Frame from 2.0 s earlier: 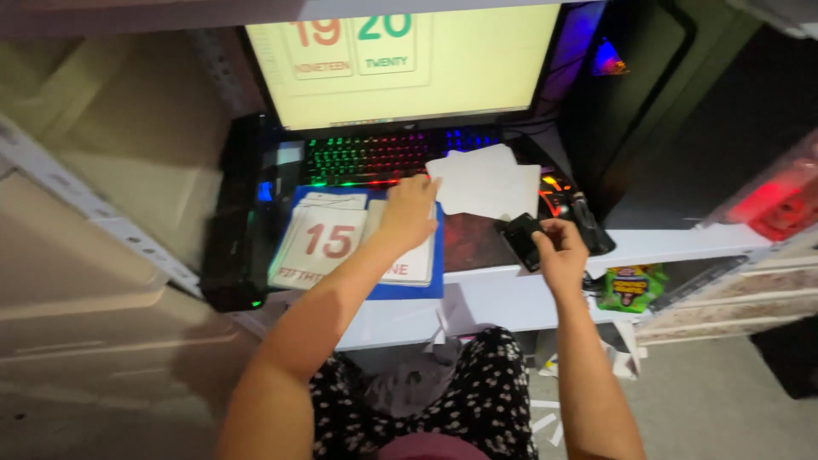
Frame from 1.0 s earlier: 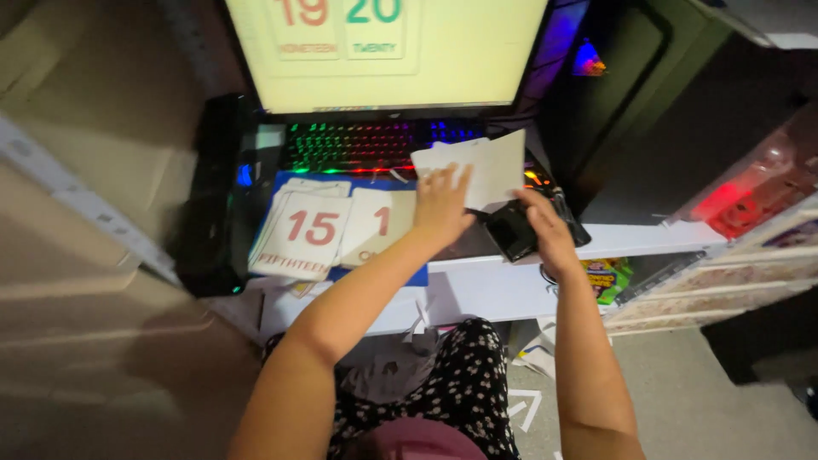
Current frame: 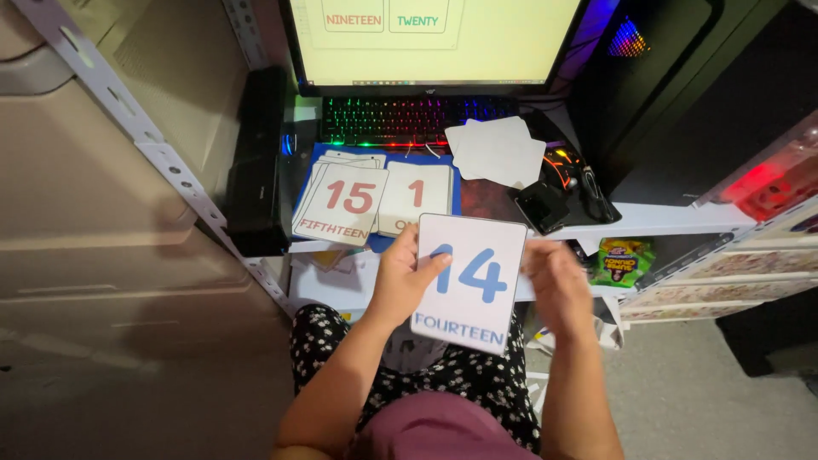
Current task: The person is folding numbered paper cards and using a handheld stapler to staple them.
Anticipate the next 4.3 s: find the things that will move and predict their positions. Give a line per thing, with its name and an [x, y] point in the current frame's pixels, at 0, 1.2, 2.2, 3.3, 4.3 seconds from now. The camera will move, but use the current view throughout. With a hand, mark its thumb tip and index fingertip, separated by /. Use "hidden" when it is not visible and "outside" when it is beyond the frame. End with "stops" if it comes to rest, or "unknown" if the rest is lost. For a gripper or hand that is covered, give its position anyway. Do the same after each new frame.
paper card with blue 14: [468, 281] [467, 297] [476, 330] [480, 341] [468, 328]
left hand: [453, 260]/[445, 232] [492, 297]/[455, 244] [468, 295]/[470, 280] [465, 295]/[468, 284] [469, 302]/[469, 282]
right hand: [554, 253]/[530, 246] [486, 287]/[482, 255] [473, 318]/[474, 304] [492, 309]/[480, 296] [513, 291]/[492, 293]

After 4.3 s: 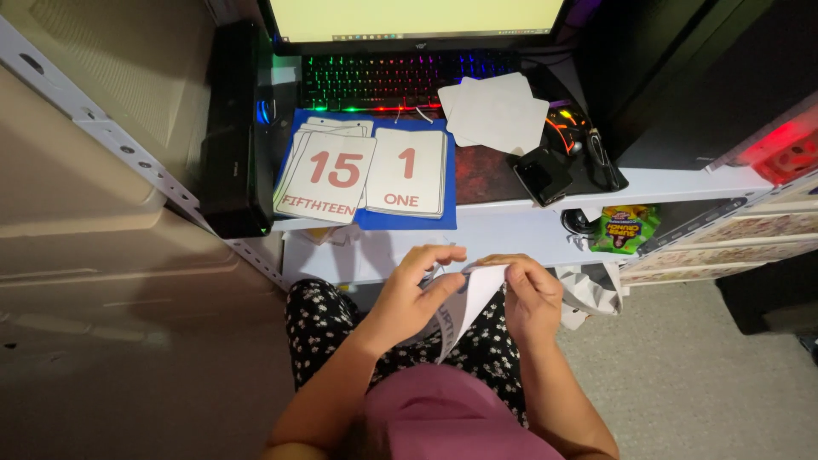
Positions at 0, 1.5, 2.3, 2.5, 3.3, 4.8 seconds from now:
black handheld stapler: [542, 176] [534, 246] [522, 263] [519, 272] [590, 237] outside
paper card with blue 14: [463, 304] [447, 284] [440, 296] [448, 294] [511, 250] [694, 232]
left hand: [464, 276]/[464, 255] [471, 252]/[486, 248] [469, 244]/[488, 230] [467, 256]/[492, 247] [549, 289]/[555, 256] [773, 290]/outside
right hand: [511, 263]/[489, 265] [540, 240]/[572, 213] [543, 239]/[529, 213] [531, 241]/[509, 215] [608, 203]/[603, 176] outside

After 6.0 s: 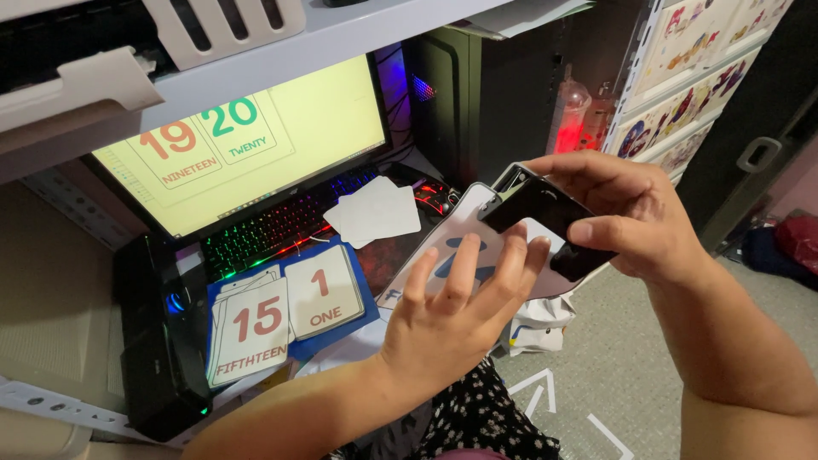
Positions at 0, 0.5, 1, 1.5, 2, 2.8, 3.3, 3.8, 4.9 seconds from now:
black handheld stapler: [547, 221] [543, 206] [529, 206] [525, 217] [531, 211] [532, 215] [526, 217] stops
paper card with blue 14: [470, 256] [478, 249] [473, 251] [475, 280] [470, 272] stops
left hand: [517, 275]/[540, 238] [514, 260]/[537, 225] [500, 269]/[528, 226] [501, 273]/[524, 234] [504, 279]/[529, 237] [515, 281]/[526, 242] [515, 279]/[520, 249] [502, 281]/[518, 250] [498, 286]/[528, 252]
right hand: [573, 232]/[531, 170] [564, 208]/[525, 163] [550, 206]/[512, 165] [548, 224]/[505, 171] [554, 215]/[510, 167] [556, 222]/[511, 170] [546, 222]/[510, 168] [544, 218]/[508, 169] [543, 233]/[504, 174]

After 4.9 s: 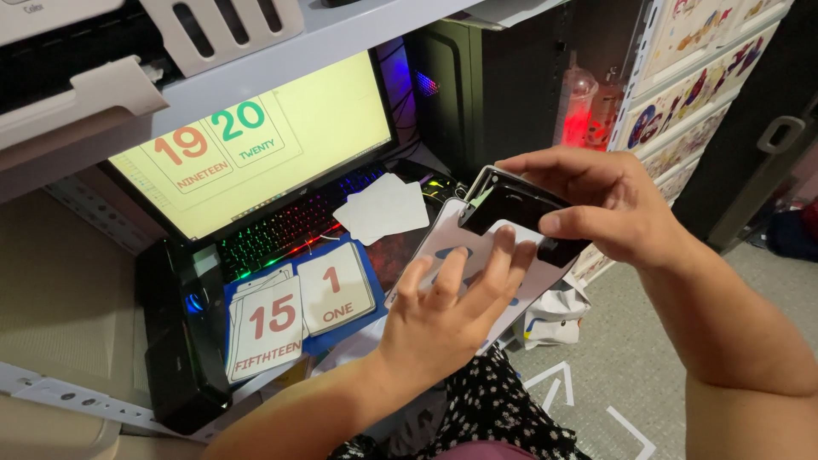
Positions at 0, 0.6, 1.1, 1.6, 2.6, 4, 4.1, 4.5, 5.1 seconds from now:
black handheld stapler: [524, 213] [527, 214] [524, 214] [521, 214] [515, 221] [443, 314] [436, 312] [438, 227] [437, 238]
paper card with blue 14: [477, 267] [478, 265] [475, 266] [473, 266] [470, 275] [427, 365] [419, 368] [294, 359] [265, 338]
left hand: [500, 279]/[530, 244] [505, 271]/[529, 236] [482, 262]/[529, 232] [495, 265]/[523, 231] [499, 277]/[513, 240] [414, 353]/[408, 298] [400, 363]/[388, 314] [272, 364]/[228, 349] [337, 285]/[310, 241]
right hand: [543, 225]/[503, 167] [550, 224]/[505, 168] [543, 220]/[500, 169] [539, 221]/[498, 171] [531, 225]/[495, 178] [456, 334]/[432, 281] [442, 322]/[429, 281] [434, 226]/[440, 209] [440, 233]/[444, 223]

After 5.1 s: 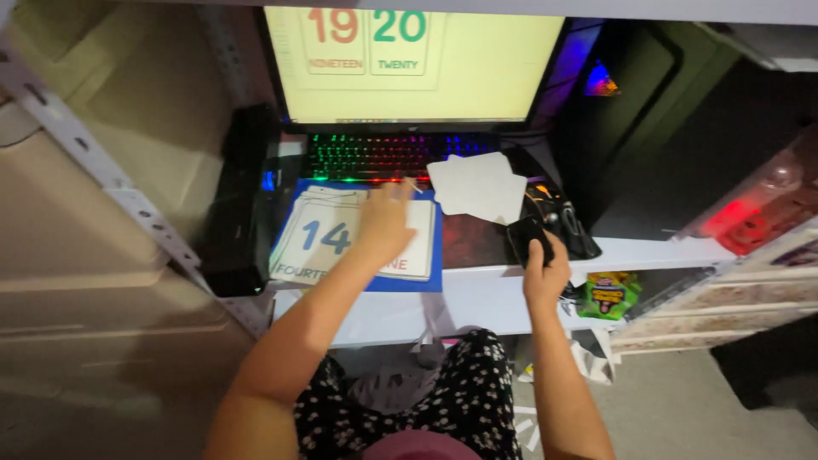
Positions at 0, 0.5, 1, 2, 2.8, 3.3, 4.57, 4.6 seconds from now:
paper card with purple 13: [482, 192] [485, 187] [480, 183] [461, 307] [443, 330] [474, 333] [461, 375] [461, 377]
left hand: [411, 232]/[410, 178] [469, 202]/[441, 167] [441, 181]/[443, 155] [438, 328]/[412, 279] [398, 329]/[390, 288] [438, 362]/[437, 343] [448, 341]/[453, 308] [446, 341]/[453, 312]
right hand: [535, 239]/[544, 231] [534, 239]/[544, 224] [531, 245]/[546, 225] [504, 307]/[502, 314] [497, 311]/[500, 303] [520, 378]/[465, 295] [442, 380]/[448, 338] [447, 381]/[451, 337]

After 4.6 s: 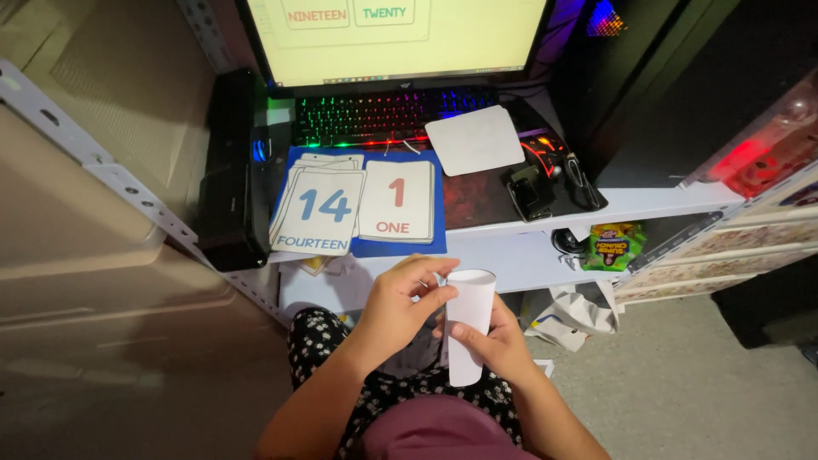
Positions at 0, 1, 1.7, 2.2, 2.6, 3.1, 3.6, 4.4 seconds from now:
black handheld stapler: [529, 192] [529, 192] [529, 192] [529, 192] [529, 192] [525, 184] [533, 219] [510, 254]
paper card with purple 13: [469, 325] [466, 341] [462, 337] [445, 320] [434, 327] [422, 294] [425, 306] [433, 320]
left hand: [452, 290]/[458, 262] [450, 299]/[455, 282] [451, 299]/[457, 293] [444, 299]/[450, 296] [439, 292]/[441, 278] [404, 263]/[397, 256] [424, 280]/[432, 272] [443, 286]/[452, 278]
right hand: [455, 329]/[457, 289] [472, 319]/[459, 297] [469, 296]/[468, 291] [474, 294]/[468, 289] [488, 280]/[478, 278] [523, 185]/[547, 181] [525, 225]/[552, 194] [513, 260]/[529, 233]

